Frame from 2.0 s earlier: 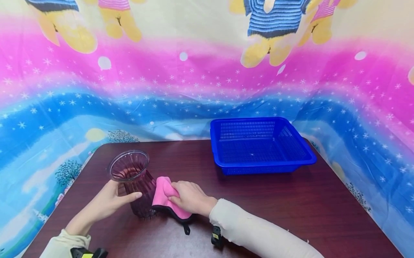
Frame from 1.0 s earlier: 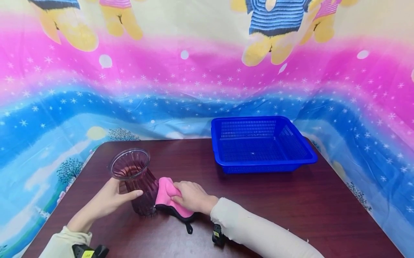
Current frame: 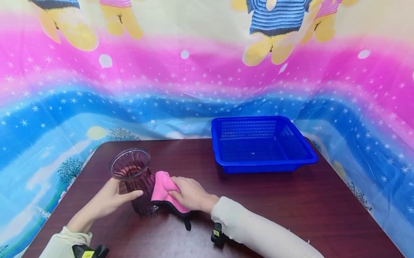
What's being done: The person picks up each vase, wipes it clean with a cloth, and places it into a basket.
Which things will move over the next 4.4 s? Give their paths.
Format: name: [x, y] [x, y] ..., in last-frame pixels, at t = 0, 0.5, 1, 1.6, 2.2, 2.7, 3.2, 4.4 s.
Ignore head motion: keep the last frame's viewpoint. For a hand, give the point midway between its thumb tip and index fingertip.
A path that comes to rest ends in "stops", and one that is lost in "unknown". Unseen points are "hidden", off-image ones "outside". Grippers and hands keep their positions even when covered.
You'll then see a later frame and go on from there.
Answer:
pink cloth with black trim: [168, 193] [161, 185] [158, 181] [159, 180] [160, 185] [164, 189] [167, 193] [171, 199]
right hand: [171, 191] [165, 181] [162, 177] [160, 177] [164, 183] [168, 188] [171, 192] [175, 198]

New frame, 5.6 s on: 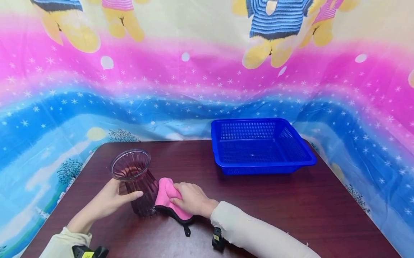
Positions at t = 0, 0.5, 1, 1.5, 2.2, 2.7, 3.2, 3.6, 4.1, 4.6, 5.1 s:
pink cloth with black trim: [171, 200] [169, 199] [165, 194] [160, 187] [158, 184] [160, 186] [164, 190] [167, 195] [171, 199] stops
right hand: [175, 199] [174, 197] [168, 191] [164, 184] [162, 181] [164, 185] [168, 189] [172, 193] [173, 197] stops

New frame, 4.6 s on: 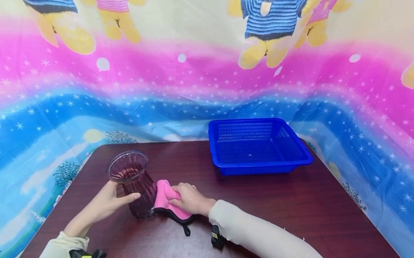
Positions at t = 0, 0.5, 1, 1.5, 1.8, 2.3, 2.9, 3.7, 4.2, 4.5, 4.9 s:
pink cloth with black trim: [169, 201] [170, 201] [169, 201] [170, 201] [170, 201] [169, 201] [169, 202] [167, 198] [160, 187] [156, 182] [155, 181]
right hand: [170, 199] [169, 198] [169, 197] [170, 198] [170, 197] [170, 197] [169, 197] [168, 194] [161, 182] [157, 177] [156, 177]

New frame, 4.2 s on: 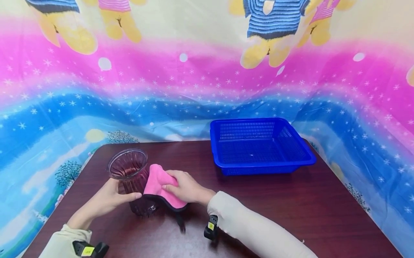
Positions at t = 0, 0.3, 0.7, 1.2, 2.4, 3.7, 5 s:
pink cloth with black trim: [162, 187] [158, 182] [157, 181] [160, 186] [169, 199] [166, 196] [156, 180]
right hand: [163, 182] [159, 177] [158, 177] [162, 185] [170, 197] [169, 193] [158, 174]

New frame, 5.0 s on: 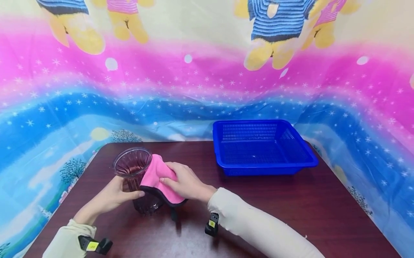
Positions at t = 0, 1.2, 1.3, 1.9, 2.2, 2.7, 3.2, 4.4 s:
pink cloth with black trim: [159, 178] [164, 186] [165, 187] [169, 194] [171, 197] [172, 198] [171, 197] [162, 182]
right hand: [161, 173] [166, 184] [166, 185] [171, 192] [172, 195] [173, 196] [173, 195] [164, 177]

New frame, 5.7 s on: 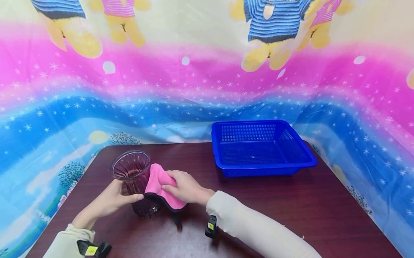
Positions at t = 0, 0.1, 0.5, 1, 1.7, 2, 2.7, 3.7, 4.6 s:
pink cloth with black trim: [162, 187] [162, 188] [166, 192] [168, 197] [170, 200] [170, 199] [166, 193] [158, 182] [158, 183]
right hand: [163, 183] [164, 184] [167, 189] [171, 195] [172, 197] [171, 195] [167, 188] [160, 176] [160, 180]

